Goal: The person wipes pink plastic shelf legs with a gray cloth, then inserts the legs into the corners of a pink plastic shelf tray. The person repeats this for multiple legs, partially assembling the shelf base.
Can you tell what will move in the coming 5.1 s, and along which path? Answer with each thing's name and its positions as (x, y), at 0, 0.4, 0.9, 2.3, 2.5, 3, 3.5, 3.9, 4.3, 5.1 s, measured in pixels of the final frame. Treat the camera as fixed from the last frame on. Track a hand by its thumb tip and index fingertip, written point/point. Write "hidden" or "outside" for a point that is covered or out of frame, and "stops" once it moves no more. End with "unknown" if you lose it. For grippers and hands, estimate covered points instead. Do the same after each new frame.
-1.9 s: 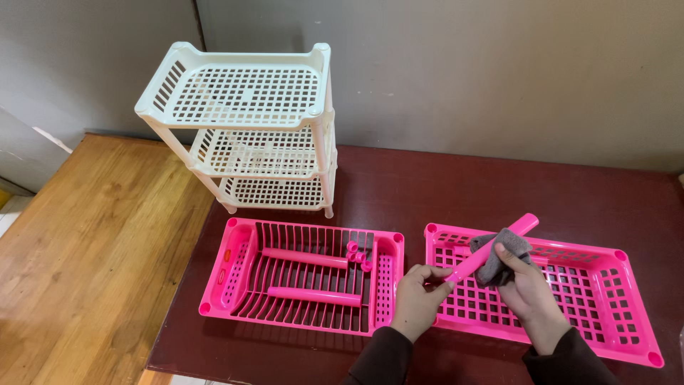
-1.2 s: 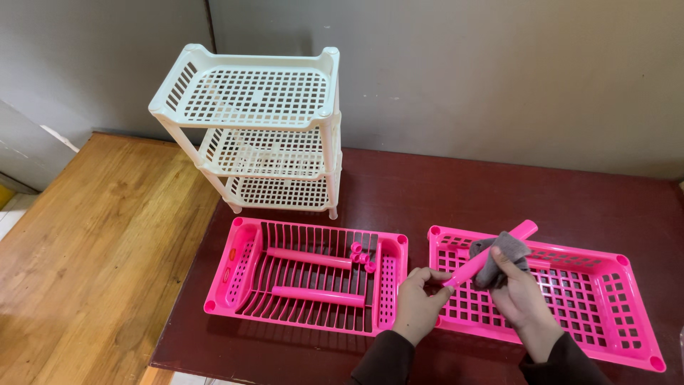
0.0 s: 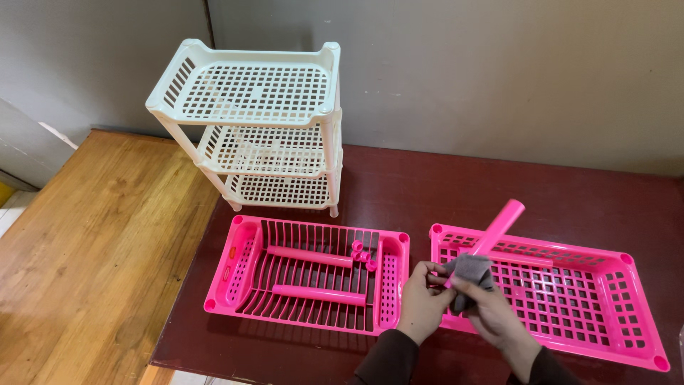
gray cloth: (469, 278) (524, 250) (488, 268) (474, 276) (477, 278) (475, 286) (465, 284) (481, 269) (460, 275) (413, 279)
pink plastic shelf leg: (485, 244) (480, 250) (487, 256) (485, 248) (487, 252) (488, 258) (479, 254) (465, 264) (446, 264) (415, 255)
left hand: (453, 291)/(443, 273) (446, 292)/(436, 275) (457, 293)/(448, 278) (456, 293)/(446, 283) (456, 296)/(443, 288) (456, 302)/(444, 292) (444, 292)/(440, 283) (426, 298)/(414, 286) (406, 297)/(390, 286) (377, 290)/(364, 278)
right hand: (459, 280)/(455, 267) (520, 240)/(515, 231) (494, 253)/(481, 249) (469, 272)/(463, 258) (475, 270)/(467, 261) (472, 278)/(464, 270) (459, 278)/(451, 268) (478, 260)/(476, 252) (459, 262)/(457, 253) (409, 272)/(414, 259)

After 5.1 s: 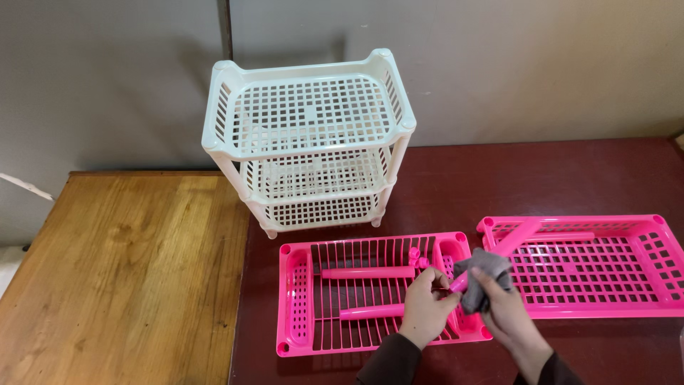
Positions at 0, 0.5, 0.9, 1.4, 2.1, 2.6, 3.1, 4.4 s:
gray cloth: (484, 277) (507, 268) (531, 258) (530, 259) (553, 256) (521, 278) (529, 266) (552, 252)
pink plastic shelf leg: (495, 255) (499, 263) (507, 265) (521, 260) (537, 261) (544, 248) (542, 243) (537, 261)
left hand: (459, 296)/(445, 287) (464, 297)/(450, 289) (471, 298)/(455, 290) (484, 294)/(470, 290) (501, 296)/(487, 290) (504, 287)/(491, 268) (507, 280)/(497, 271) (502, 295)/(494, 284)
right hand: (480, 270)/(479, 256) (507, 260)/(498, 253) (534, 244)/(526, 240) (530, 244)/(523, 241) (552, 243)/(544, 238) (515, 270)/(504, 263) (534, 255)/(521, 246) (556, 240)/(546, 235)

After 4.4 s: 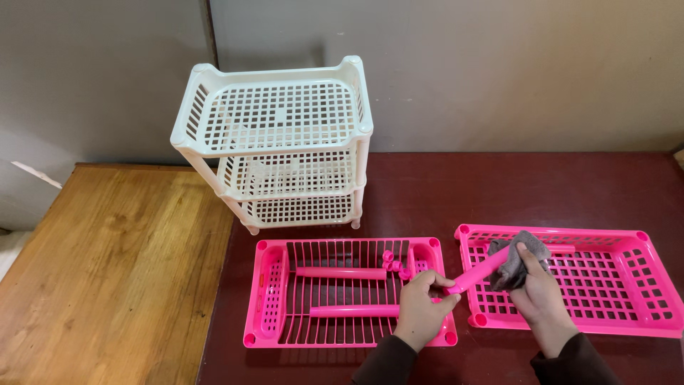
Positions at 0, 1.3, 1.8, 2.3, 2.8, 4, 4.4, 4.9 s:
gray cloth: (518, 259) (465, 289) (497, 270) (508, 267) (504, 265) (471, 284) (518, 263) (501, 265)
left hand: (456, 298)/(450, 287) (449, 295)/(442, 285) (448, 291)/(445, 284) (449, 300)/(443, 291) (452, 297)/(442, 285) (452, 291)/(444, 281) (448, 296)/(437, 289) (447, 293)/(431, 290)
right hand: (522, 247)/(513, 241) (464, 280)/(456, 272) (496, 261)/(487, 255) (508, 255)/(503, 250) (507, 251)/(500, 246) (470, 276)/(465, 266) (522, 251)/(514, 246) (502, 252)/(493, 248)

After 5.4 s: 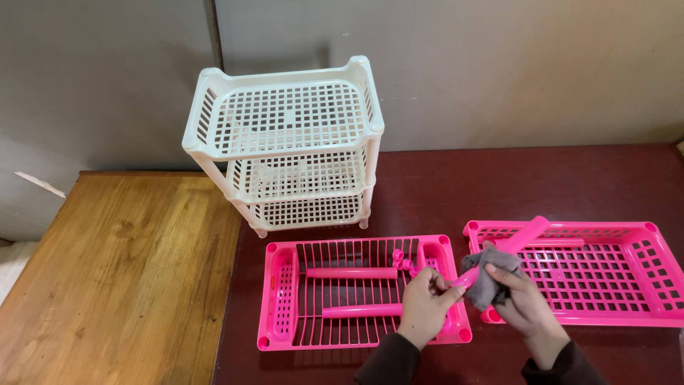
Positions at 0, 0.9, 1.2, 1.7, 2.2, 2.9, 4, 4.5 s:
gray cloth: (489, 275) (525, 260) (503, 270) (573, 265) (605, 280) (586, 264) (621, 255) (514, 259)
pink plastic shelf leg: (498, 256) (486, 274) (499, 263) (537, 275) (549, 275) (538, 257) (549, 252) (549, 252)
left hand: (459, 290)/(441, 289) (450, 301)/(432, 300) (459, 293)/(442, 292) (500, 300)/(478, 297) (515, 285)/(509, 282) (514, 271)/(502, 248) (510, 271)/(499, 249) (357, 278)/(350, 257)
right hand: (494, 264)/(486, 245) (540, 244)/(528, 240) (507, 259)/(491, 255) (580, 249)/(570, 245) (598, 271)/(592, 269) (588, 262)/(589, 252) (616, 246)/(640, 245) (513, 252)/(509, 244)

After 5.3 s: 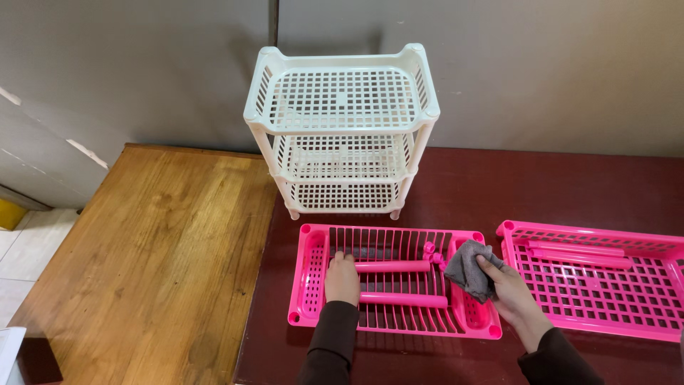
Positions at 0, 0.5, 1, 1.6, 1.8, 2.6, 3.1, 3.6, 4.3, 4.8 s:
gray cloth: (471, 268) (433, 279) (494, 255) (507, 257) (476, 272) (491, 257) (487, 262) (484, 269) (517, 262) (536, 272)
pink plastic shelf leg: (385, 266) (440, 246) (482, 260) (497, 259) (489, 248) (499, 242) (498, 241) (503, 238) (523, 249) (557, 239)
left hand: (347, 270)/(350, 263) (421, 283)/(416, 270) (447, 296)/(447, 277) (460, 286)/(456, 286) (456, 274)/(453, 275) (467, 276)/(459, 275) (465, 279)/(458, 278) (467, 274)/(459, 274) (485, 286)/(474, 277) (527, 283)/(518, 270)
right hand: (483, 258)/(472, 256) (452, 267)/(431, 271) (506, 244)/(494, 239) (517, 243)/(504, 240) (474, 265)/(463, 263) (495, 244)/(480, 244) (484, 247)/(467, 249) (484, 260)/(472, 255) (521, 246)/(509, 246) (536, 262)/(523, 258)

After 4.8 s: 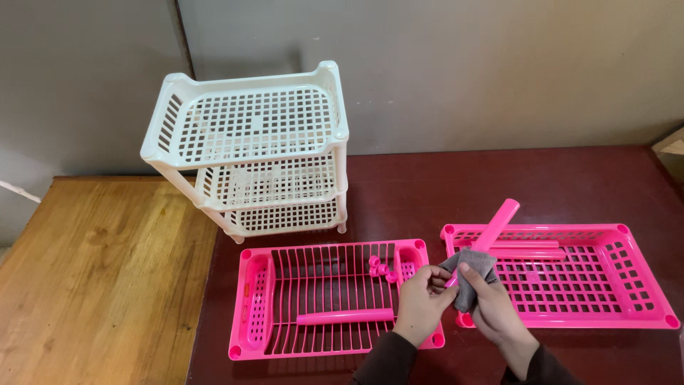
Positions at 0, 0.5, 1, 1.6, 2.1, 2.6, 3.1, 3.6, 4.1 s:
gray cloth: (470, 276) (493, 268) (540, 254) (557, 255) (561, 253) (543, 266) (531, 274) stops
pink plastic shelf leg: (483, 243) (503, 249) (518, 260) (540, 258) (548, 258) (558, 251) (559, 248) (550, 248) (557, 253)
left hand: (457, 289)/(450, 277) (471, 285)/(463, 272) (487, 288)/(481, 281) (506, 285)/(501, 277) (516, 288)/(510, 281) (524, 286)/(517, 278) stops
right hand: (469, 266)/(458, 262) (494, 254)/(481, 253) (553, 240)/(538, 238) (566, 241)/(553, 238) (567, 240)/(555, 238) (548, 254)/(537, 251) (531, 262)/(516, 260) (528, 263)/(516, 259) (532, 261)/(522, 261)

